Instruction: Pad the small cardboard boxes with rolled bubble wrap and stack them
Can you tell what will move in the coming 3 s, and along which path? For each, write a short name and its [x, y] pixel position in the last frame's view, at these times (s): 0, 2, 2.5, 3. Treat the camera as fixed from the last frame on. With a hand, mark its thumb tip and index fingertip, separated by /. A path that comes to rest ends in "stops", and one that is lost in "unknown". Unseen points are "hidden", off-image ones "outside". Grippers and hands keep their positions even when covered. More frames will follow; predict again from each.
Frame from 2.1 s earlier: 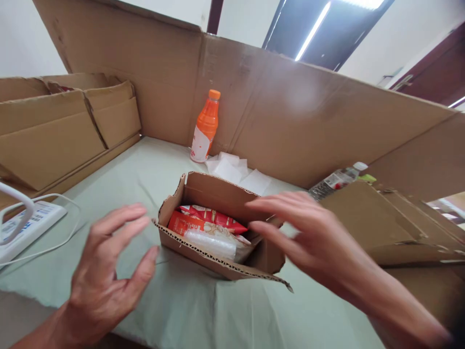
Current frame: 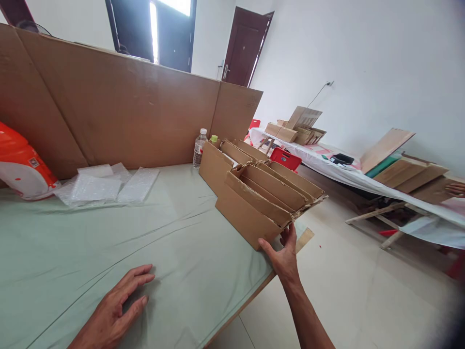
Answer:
small cardboard box with red and beige snack packets: [260, 207] hidden hidden [228, 211]

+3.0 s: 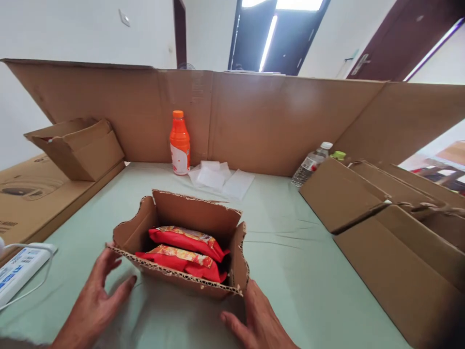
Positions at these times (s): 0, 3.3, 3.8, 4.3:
small cardboard box with red snack packets: [182, 247] [196, 183] [196, 183] [178, 206]
left hand: [133, 271]/[122, 244] outside [158, 216]/[150, 191] [154, 239]/[147, 222]

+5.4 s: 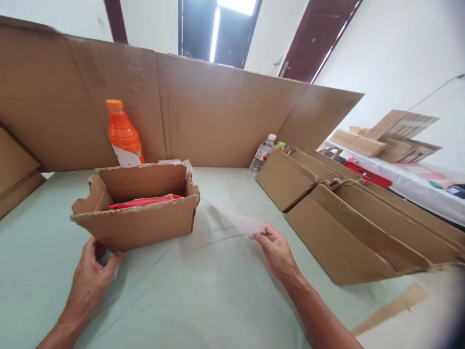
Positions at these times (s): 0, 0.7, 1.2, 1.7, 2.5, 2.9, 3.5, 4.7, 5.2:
wide bubble wrap sheet: [236, 221] [191, 337] [185, 338] [189, 316] [179, 273] [145, 322] [186, 310] [144, 185] [149, 194]
left hand: [118, 248]/[105, 233] [180, 314]/[176, 290] outside [165, 339]/[183, 337] [153, 314]/[161, 300] [137, 321]/[143, 283] [126, 324]/[127, 275] [95, 182]/[100, 194] [106, 194]/[101, 204]
right hand: [254, 232]/[251, 230] [228, 331]/[234, 346] [232, 262]/[228, 252] [232, 295]/[219, 289] unknown

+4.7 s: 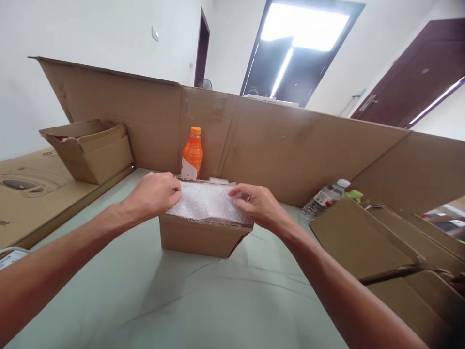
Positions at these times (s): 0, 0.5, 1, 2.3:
small cardboard box with red snack packets: [203, 225] [203, 225] [203, 225] [310, 282]
wide bubble wrap sheet: [206, 203] [207, 210] [211, 212] [322, 271]
left hand: [175, 190]/[175, 200] [178, 201]/[172, 207] [192, 202]/[192, 207] [248, 257]/[247, 248]
right hand: [238, 199]/[228, 197] [238, 210]/[234, 216] [233, 205]/[223, 207] [331, 345]/[333, 345]

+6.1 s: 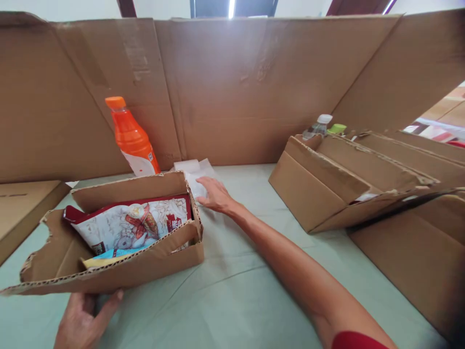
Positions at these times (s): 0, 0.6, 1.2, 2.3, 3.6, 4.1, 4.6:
small cardboard box with white and blue snack packets: [116, 236] [134, 233] [129, 240] [110, 263] [110, 263] [110, 263] [111, 255]
narrow bubble wrap strip: [198, 180] [248, 220] [241, 233] outside outside outside [177, 194]
left hand: [118, 282]/[105, 268] [119, 285]/[108, 267] [109, 285]/[103, 272] outside outside outside [43, 345]/[11, 344]
right hand: [200, 199]/[194, 186] [276, 226]/[274, 216] [191, 278]/[185, 241] unknown

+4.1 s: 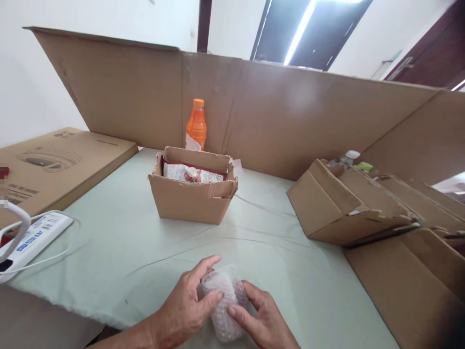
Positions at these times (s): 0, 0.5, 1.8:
small cardboard box with white and blue snack packets: [194, 187] [193, 185] [242, 215]
narrow bubble wrap strip: [224, 302] [241, 163] [229, 214]
left hand: [212, 283]/[216, 250] [165, 207]/[174, 192] [196, 218]/[195, 203]
right hand: [232, 301]/[228, 289] [239, 171]/[240, 174] [264, 255]/[268, 245]

